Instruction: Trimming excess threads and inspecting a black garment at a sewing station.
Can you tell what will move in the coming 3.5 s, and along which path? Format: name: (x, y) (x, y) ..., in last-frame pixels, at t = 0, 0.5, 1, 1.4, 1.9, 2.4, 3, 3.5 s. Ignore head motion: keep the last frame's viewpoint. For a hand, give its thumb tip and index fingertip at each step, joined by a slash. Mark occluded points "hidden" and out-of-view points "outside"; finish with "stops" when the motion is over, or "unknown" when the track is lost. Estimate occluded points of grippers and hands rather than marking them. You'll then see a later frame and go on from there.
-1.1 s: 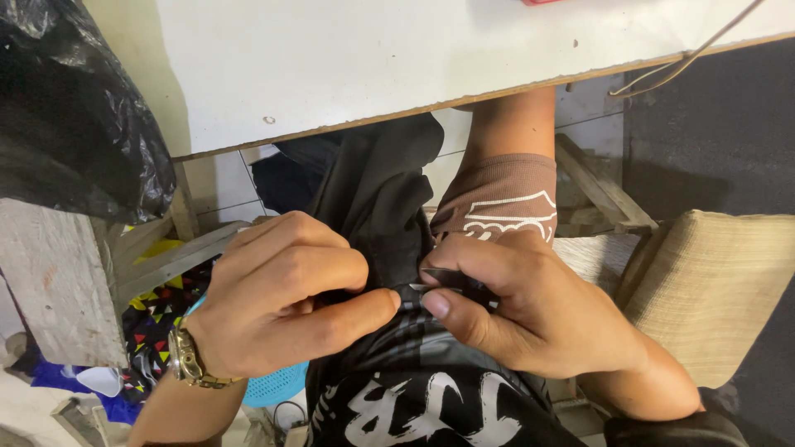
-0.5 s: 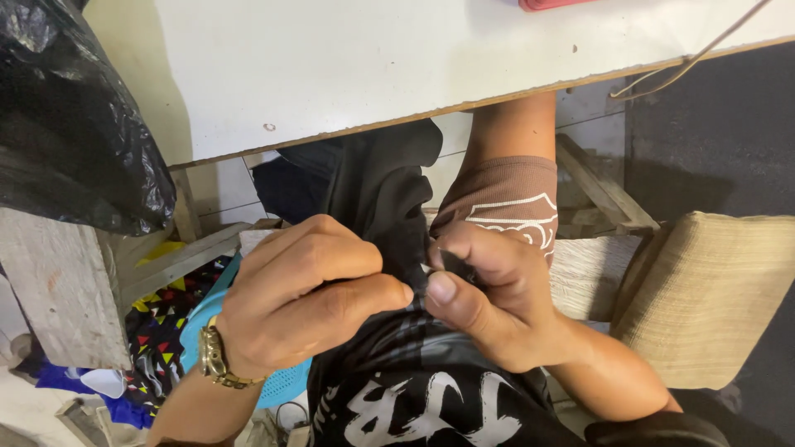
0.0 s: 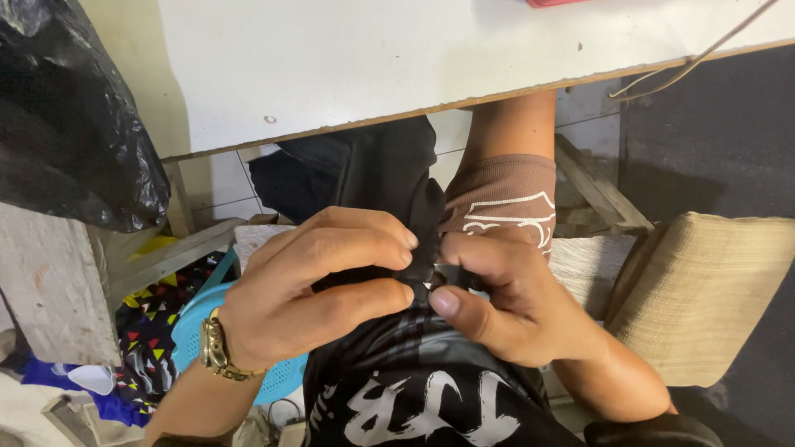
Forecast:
black garment: (373, 186) (382, 183) (381, 179) (382, 182) (377, 178) (356, 175) (383, 184) (353, 171)
black thread snips: (450, 278) (450, 291) (467, 295) (466, 265) (497, 195) (405, 222) (436, 193) (418, 178)
left hand: (400, 288)/(405, 285) (396, 276)/(401, 286) (387, 291)/(402, 289) (415, 282)/(411, 280) (425, 305)/(433, 241) (369, 217)/(386, 197) (398, 204)/(415, 201) (365, 162)/(381, 166)
right hand: (436, 294)/(464, 303) (436, 303)/(474, 310) (449, 306)/(487, 312) (472, 283)/(501, 298) (452, 220)/(460, 200) (364, 247)/(377, 238) (406, 204)/(414, 216) (384, 191)/(413, 211)

